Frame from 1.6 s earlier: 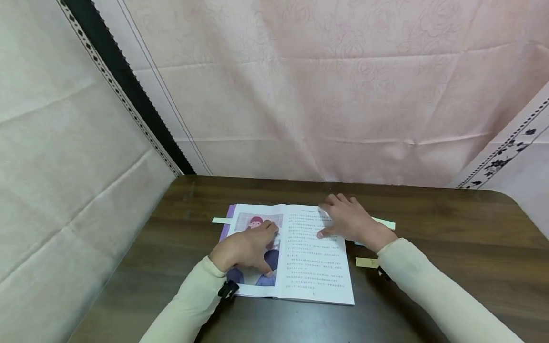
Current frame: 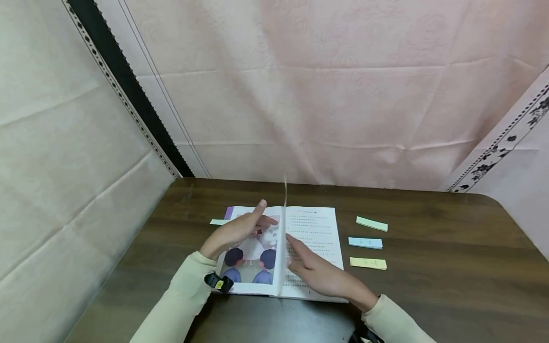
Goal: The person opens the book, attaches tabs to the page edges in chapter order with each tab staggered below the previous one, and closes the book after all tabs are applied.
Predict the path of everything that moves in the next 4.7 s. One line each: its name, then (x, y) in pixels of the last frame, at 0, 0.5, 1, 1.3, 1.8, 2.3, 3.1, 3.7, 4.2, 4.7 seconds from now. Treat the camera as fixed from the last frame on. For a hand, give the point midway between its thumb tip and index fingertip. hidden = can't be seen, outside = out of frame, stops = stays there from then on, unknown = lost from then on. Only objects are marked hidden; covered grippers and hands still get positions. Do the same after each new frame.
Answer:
left hand: (270, 214) (244, 215) (227, 239) (228, 243) (269, 249) (270, 249) (270, 250) (270, 249) (269, 250) (270, 235)
right hand: (283, 245) (272, 258) (277, 262) (279, 262) (281, 262) (283, 260) (313, 220) (314, 219) (319, 209) (286, 240)

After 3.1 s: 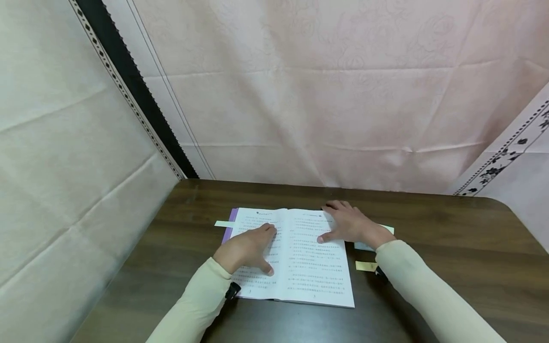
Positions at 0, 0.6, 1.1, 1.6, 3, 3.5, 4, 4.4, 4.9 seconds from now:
left hand: (274, 252) (274, 251) (273, 252) (275, 237) (243, 239) (275, 250) (276, 248) (276, 250) (279, 253)
right hand: (318, 223) (319, 221) (324, 211) (291, 243) (280, 266) (281, 267) (281, 269) (303, 239) (325, 226)

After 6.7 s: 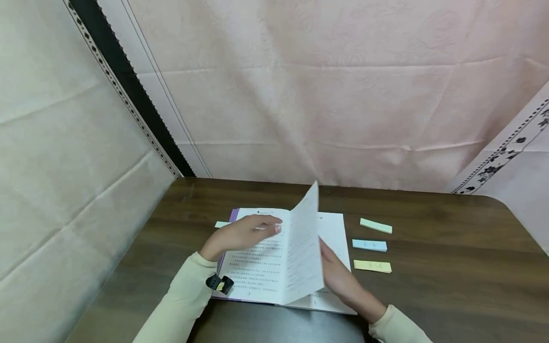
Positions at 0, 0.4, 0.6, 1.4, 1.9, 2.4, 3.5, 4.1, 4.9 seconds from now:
left hand: (279, 228) (261, 221) (251, 229) (235, 246) (246, 240) (277, 255) (278, 260) (290, 253) (297, 253)
right hand: (301, 239) (279, 263) (277, 267) (283, 272) (284, 274) (284, 274) (285, 274) (314, 262) (364, 249)

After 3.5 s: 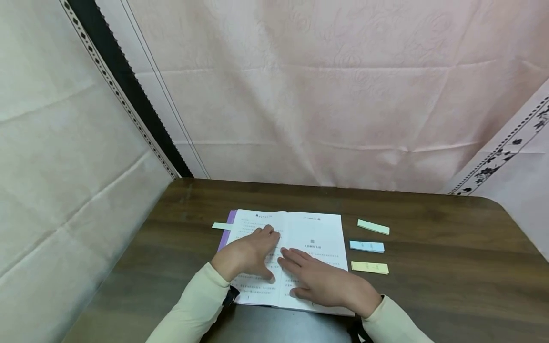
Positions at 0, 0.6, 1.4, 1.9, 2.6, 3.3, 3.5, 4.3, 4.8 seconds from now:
blue sticky tab pad: (367, 247) (367, 247) (364, 244) (361, 240) (311, 264) (309, 265) (309, 264) (305, 264) (311, 265)
left hand: (276, 261) (287, 254) (294, 254) (294, 254) (294, 253) (296, 263) (296, 263) (298, 267) (298, 268)
right hand: (283, 275) (311, 263) (361, 250) (357, 246) (311, 266) (310, 267) (311, 266) (305, 268) (334, 253)

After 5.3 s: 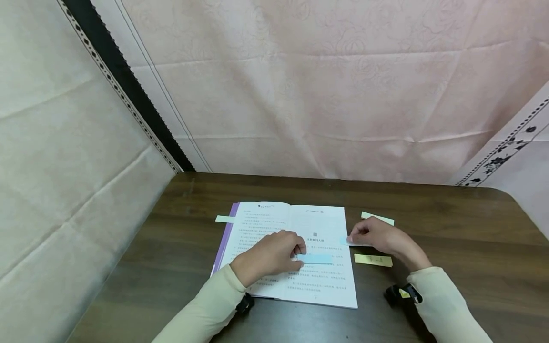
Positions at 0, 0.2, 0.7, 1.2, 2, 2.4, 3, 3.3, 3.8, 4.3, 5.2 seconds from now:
blue sticky tab pad: (315, 259) (315, 259) (314, 259) (313, 258) (320, 257) (327, 252) (373, 227) (377, 229) hidden hidden hidden
left hand: (301, 262) (301, 262) (301, 262) (302, 262) (295, 252) stops
right hand: (349, 244) (349, 245) (350, 238) (316, 257) (316, 260) (325, 255) (366, 231) (371, 233) (345, 221) (328, 220) (327, 220)

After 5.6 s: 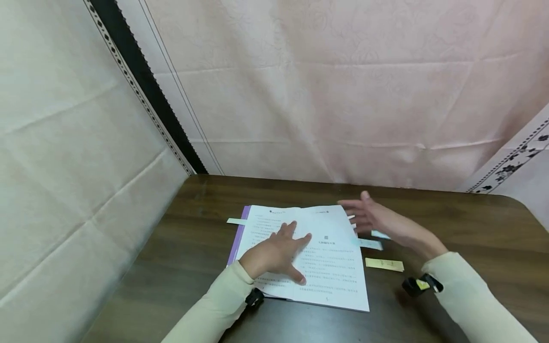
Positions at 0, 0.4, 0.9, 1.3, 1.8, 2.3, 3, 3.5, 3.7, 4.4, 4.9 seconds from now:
single blue sticky tab: (366, 243) (331, 221) (287, 194) (248, 206) (238, 217) (237, 224) (236, 233) stops
left hand: (307, 259) (306, 252) (277, 213) (258, 239) (244, 250) (267, 242) (293, 250) stops
right hand: (345, 201) (334, 223) (297, 244) (286, 261) (289, 269) (293, 270) (293, 271) (311, 254) (328, 234) (334, 224) (334, 220)

